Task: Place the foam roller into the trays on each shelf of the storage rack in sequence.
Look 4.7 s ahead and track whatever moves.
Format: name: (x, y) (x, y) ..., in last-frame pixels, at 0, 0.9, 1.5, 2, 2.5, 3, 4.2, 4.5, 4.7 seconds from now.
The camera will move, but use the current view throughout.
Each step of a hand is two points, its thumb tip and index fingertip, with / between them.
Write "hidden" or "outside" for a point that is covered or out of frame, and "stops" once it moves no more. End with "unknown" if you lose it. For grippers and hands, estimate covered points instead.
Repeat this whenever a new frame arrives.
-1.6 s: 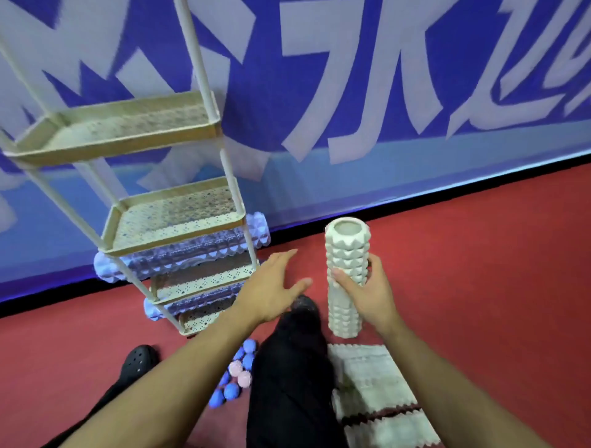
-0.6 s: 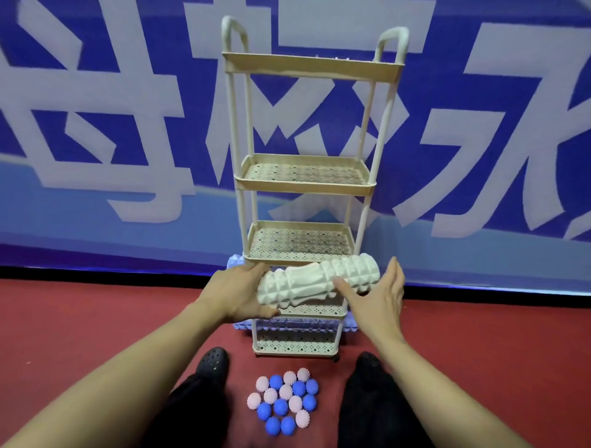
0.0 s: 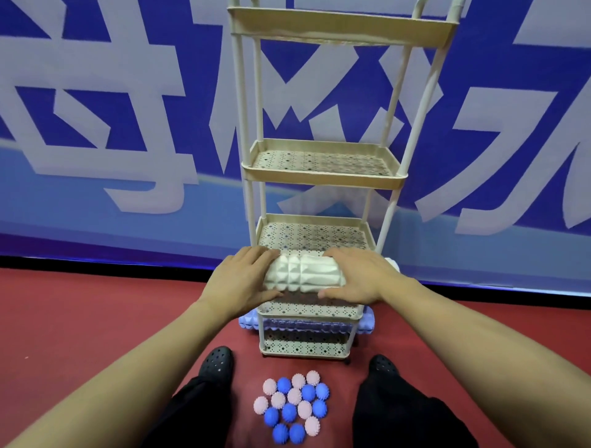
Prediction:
white foam roller: (319, 273) (316, 227) stops
white foam roller: outside outside outside outside outside outside (450, 315) (394, 291) (365, 291)
left hand: (282, 294)/(275, 254) (266, 274)/(261, 259) (286, 280)/(277, 263) (392, 330)/(378, 308) (452, 361)/(436, 339) (429, 360)/(416, 342) (397, 324)/(381, 294) (358, 322)/(343, 271) (330, 328)/(307, 283)
right hand: (317, 296)/(323, 261) (316, 239)/(325, 211) (327, 245)/(335, 234) (422, 337)/(422, 311) outside/(480, 432) outside (432, 304)/(442, 298) (381, 281)/(372, 278) (358, 282)/(347, 280)

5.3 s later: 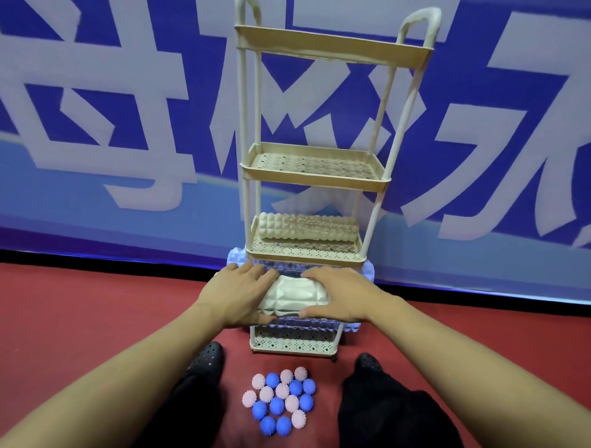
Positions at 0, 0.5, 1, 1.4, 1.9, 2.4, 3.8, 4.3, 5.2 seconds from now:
white foam roller: (303, 294) (314, 257) (309, 240) (308, 237) (304, 232) (307, 242) stops
white foam roller: hidden hidden hidden hidden hidden hidden (448, 445) outside (472, 358)
left hand: (278, 316)/(272, 274) (272, 275)/(259, 243) (281, 278)/(267, 250) (288, 277)/(275, 249) (287, 278)/(275, 247) (285, 280)/(274, 248) (423, 353)/(405, 335) (395, 358)/(381, 349) (420, 314)/(399, 298)
right hand: (298, 312)/(301, 278) (307, 274)/(320, 248) (300, 253)/(313, 232) (302, 250)/(314, 232) (297, 245)/(311, 228) (304, 250)/(317, 239) (453, 438)/(460, 428) outside/(425, 432) (460, 354)/(466, 344)

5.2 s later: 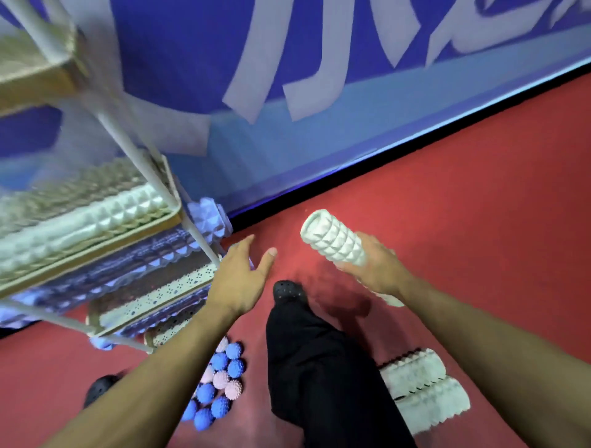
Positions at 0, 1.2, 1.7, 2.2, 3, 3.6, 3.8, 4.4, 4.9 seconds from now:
white foam roller: (353, 256) outside outside (26, 193) (20, 193) stops
white foam roller: (408, 374) (408, 374) (408, 374) (408, 374) (408, 374) (408, 374) (408, 374) (393, 384) (390, 373)
left hand: (273, 248)/(251, 234) outside outside outside outside (293, 278)/(275, 250) (347, 289)/(335, 261) (309, 279)/(300, 269) (288, 280)/(279, 274)
right hand: (337, 262)/(343, 243) outside/(33, 253) outside (1, 223)/(31, 171) (31, 215)/(47, 193) (337, 287)/(333, 254) (380, 324)/(376, 292) (386, 401)/(373, 365) (381, 390)/(376, 357)

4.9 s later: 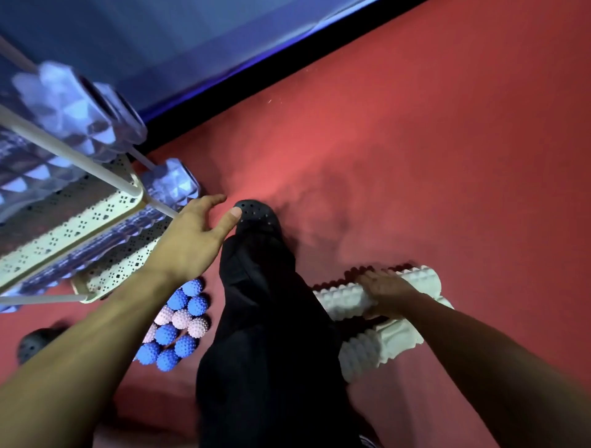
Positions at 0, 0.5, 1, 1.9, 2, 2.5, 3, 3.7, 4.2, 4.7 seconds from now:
white foam roller: (374, 294) (216, 87) hidden hidden hidden hidden hidden hidden hidden hidden
left hand: (240, 209)/(229, 197) (69, 180)/(24, 100) unknown
right hand: (364, 314)/(359, 279) (206, 120)/(250, 95) unknown

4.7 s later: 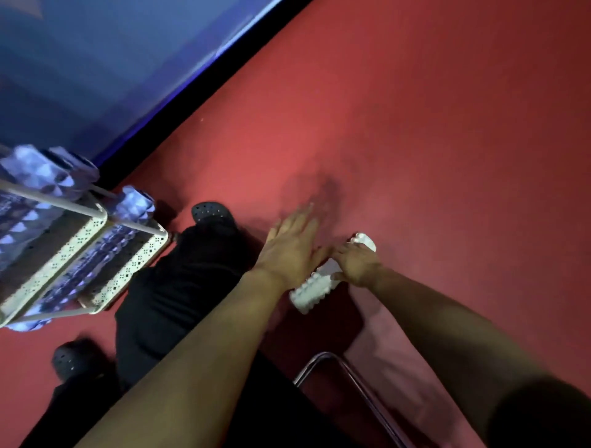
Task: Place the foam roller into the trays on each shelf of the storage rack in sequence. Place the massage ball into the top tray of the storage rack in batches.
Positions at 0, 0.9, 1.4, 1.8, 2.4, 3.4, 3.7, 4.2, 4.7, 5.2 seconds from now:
white foam roller: (332, 272) (341, 275) (279, 202) outside hidden hidden hidden hidden hidden hidden
left hand: (330, 243)/(321, 206) (308, 226)/(292, 201) (248, 191)/(225, 169) outside unknown
right hand: (331, 277)/(325, 248) (335, 293)/(326, 263) (270, 214)/(279, 194) outside unknown

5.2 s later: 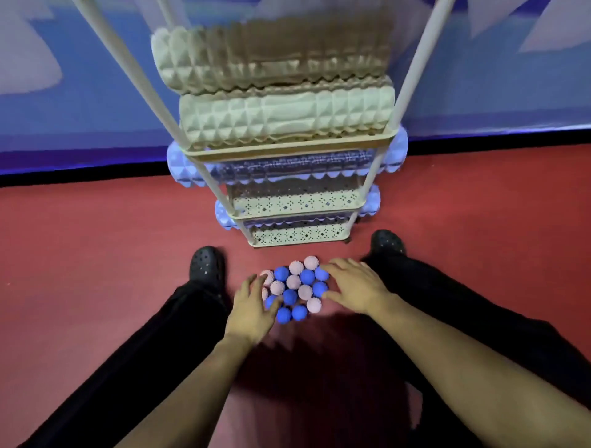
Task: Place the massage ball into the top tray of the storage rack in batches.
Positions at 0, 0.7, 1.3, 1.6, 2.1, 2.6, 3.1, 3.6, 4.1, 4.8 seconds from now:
pair of blue spiky massage balls: (292, 314) (292, 311) (295, 317) (299, 315) (292, 306) (295, 309) (282, 279) hidden hidden hidden
pink and blue spiky massage ball pair: (317, 297) (317, 297) (322, 296) (322, 296) (326, 292) (328, 296) (335, 271) outside hidden hidden
left hand: (279, 298)/(263, 275) (301, 322)/(295, 302) (305, 329)/(294, 313) (311, 322)/(299, 306) (303, 303)/(289, 301) (297, 291)/(297, 310) (275, 244)/(294, 265) unknown
right hand: (323, 293)/(320, 263) (310, 317)/(315, 299) (316, 314)/(322, 295) (315, 314)/(322, 302) (316, 285)/(332, 277) (320, 286)/(326, 287) (337, 246)/(335, 274) unknown

